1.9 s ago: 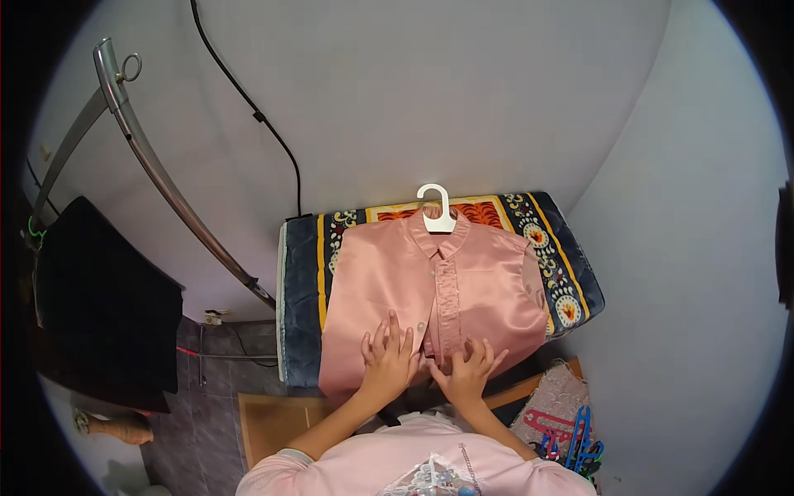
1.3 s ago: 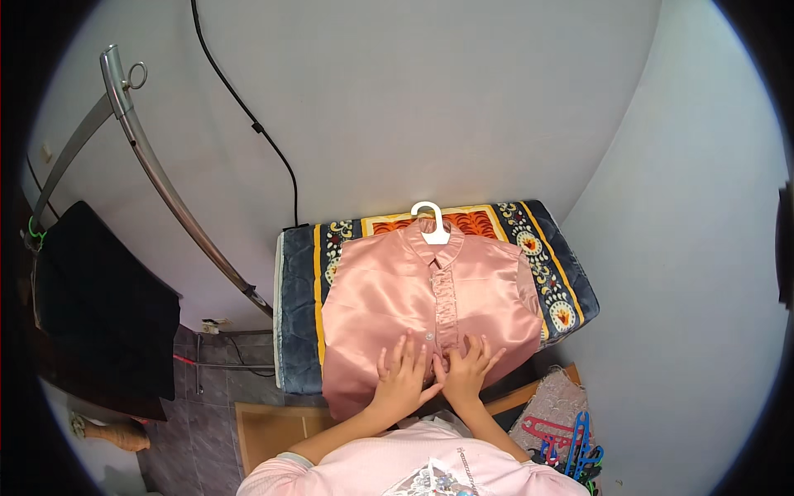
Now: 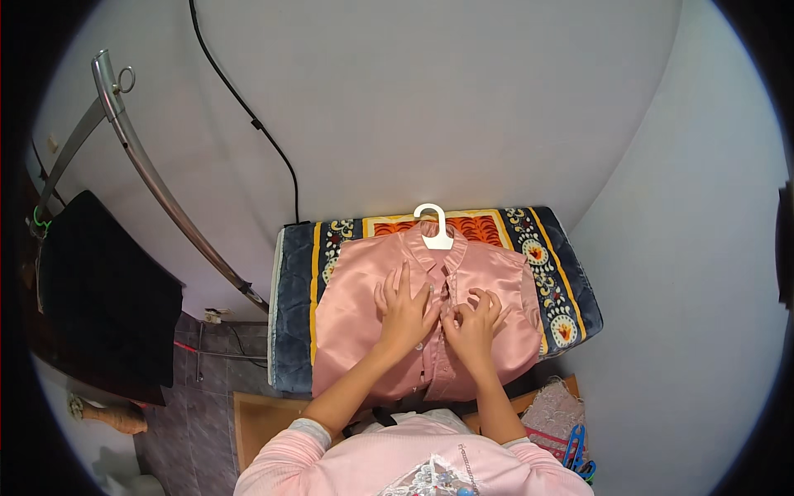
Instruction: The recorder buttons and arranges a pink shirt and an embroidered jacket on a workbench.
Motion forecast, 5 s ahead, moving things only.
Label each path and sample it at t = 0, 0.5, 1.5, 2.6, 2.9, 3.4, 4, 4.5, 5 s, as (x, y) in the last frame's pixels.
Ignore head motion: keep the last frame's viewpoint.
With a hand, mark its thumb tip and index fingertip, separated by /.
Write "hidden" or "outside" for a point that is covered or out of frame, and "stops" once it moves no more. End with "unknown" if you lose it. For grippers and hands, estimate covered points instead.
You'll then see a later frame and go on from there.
left hand: (436, 306)/(428, 286) (440, 297)/(435, 295) (427, 297)/(425, 285) (433, 294)/(430, 284) (435, 295)/(432, 285) (432, 296)/(431, 288) (434, 298)/(444, 286) (429, 294)/(438, 284) (430, 298)/(437, 287)
right hand: (448, 314)/(455, 316) (453, 315)/(452, 302) (450, 295)/(453, 296) (444, 291)/(444, 289) (445, 295)/(445, 290) (439, 295)/(443, 292) stops

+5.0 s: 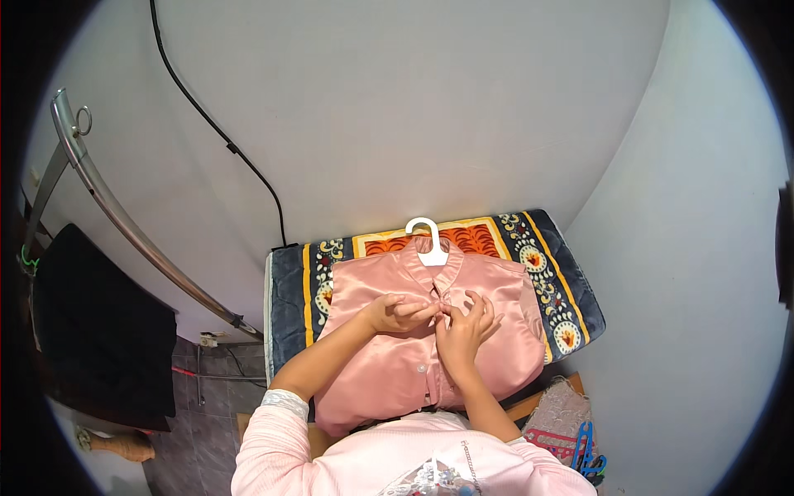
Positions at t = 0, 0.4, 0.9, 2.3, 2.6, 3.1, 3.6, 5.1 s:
left hand: (428, 317)/(435, 305) (426, 311)/(441, 303) (433, 317)/(443, 302) (433, 316)/(436, 304) (431, 313)/(433, 301) (429, 309)/(430, 300) (406, 339)/(407, 328) (422, 369)/(420, 362)
right hand: (439, 316)/(443, 313) (441, 317)/(446, 318) (441, 318)/(444, 318) (442, 315)/(445, 313) (441, 313)/(446, 310) (440, 308)/(446, 305) (437, 346)/(450, 339) (460, 362)/(467, 361)

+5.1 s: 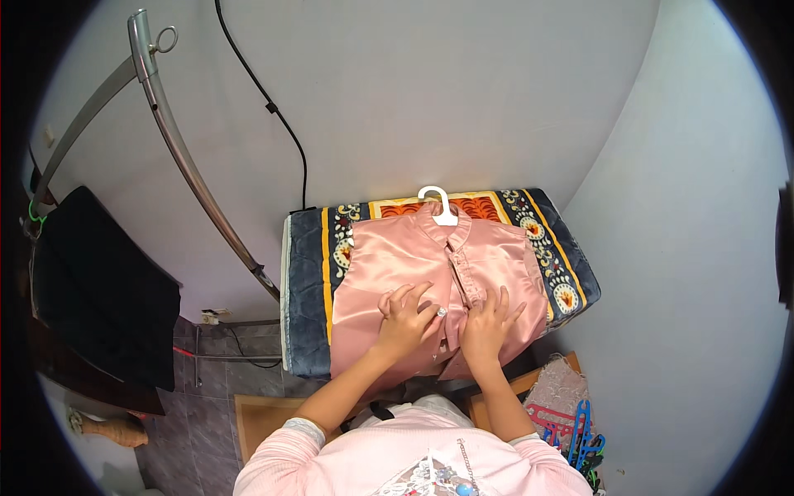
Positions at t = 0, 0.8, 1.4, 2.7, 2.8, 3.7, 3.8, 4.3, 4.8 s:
right hand: (471, 315)/(477, 314) (465, 314)/(467, 311) (462, 318)/(460, 315) (452, 320)/(459, 315) (452, 319)/(460, 314) (448, 318)/(453, 310) (449, 319)/(452, 309) (446, 315)/(453, 306) (442, 237)/(451, 210)

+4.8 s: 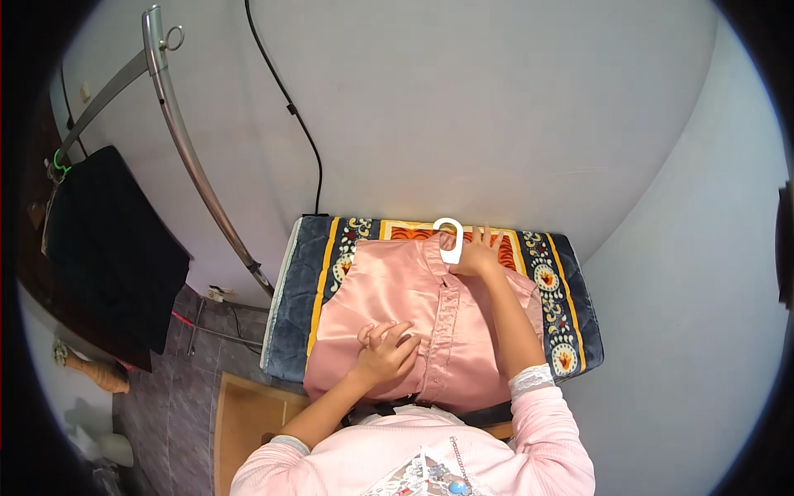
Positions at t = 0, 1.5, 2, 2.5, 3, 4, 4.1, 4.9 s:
pink satin shirt on a white hanger: (432, 322) (441, 263) (433, 289) (437, 298) stops
left hand: (414, 349)/(415, 342) (420, 325)/(422, 306) (404, 361)/(406, 344) (397, 389)/(399, 378) (410, 388)/(411, 375) (426, 383)/(427, 377) (422, 382)/(426, 378) (414, 381)/(418, 370)
right hand: (449, 270)/(464, 242) (467, 154)/(477, 136) (464, 215)/(469, 197) (433, 377)/(450, 372) (450, 371)/(451, 372) (447, 376)/(450, 374) (441, 380)/(444, 378) (438, 387)/(444, 384)

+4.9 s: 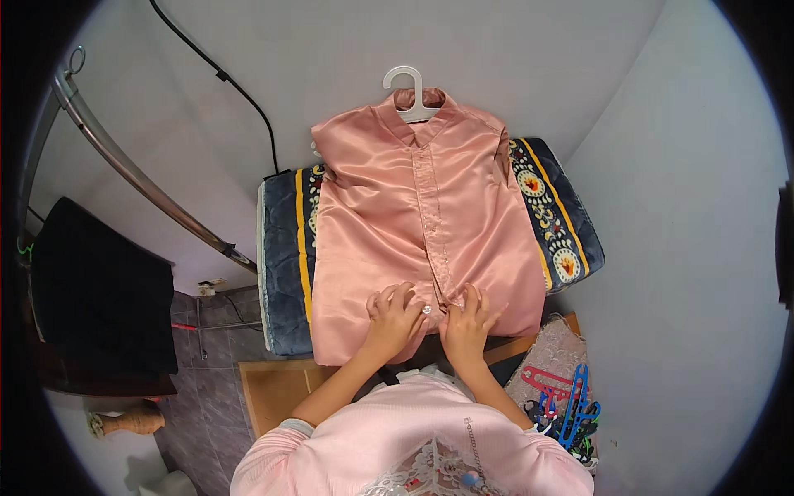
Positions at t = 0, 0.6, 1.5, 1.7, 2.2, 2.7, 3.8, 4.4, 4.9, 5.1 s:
right hand: (447, 317)/(453, 313) (451, 313)/(456, 311) (461, 327)/(466, 324) (449, 325)/(463, 321) (446, 323)/(453, 317) (448, 321)/(455, 317) (439, 315)/(439, 311) stops

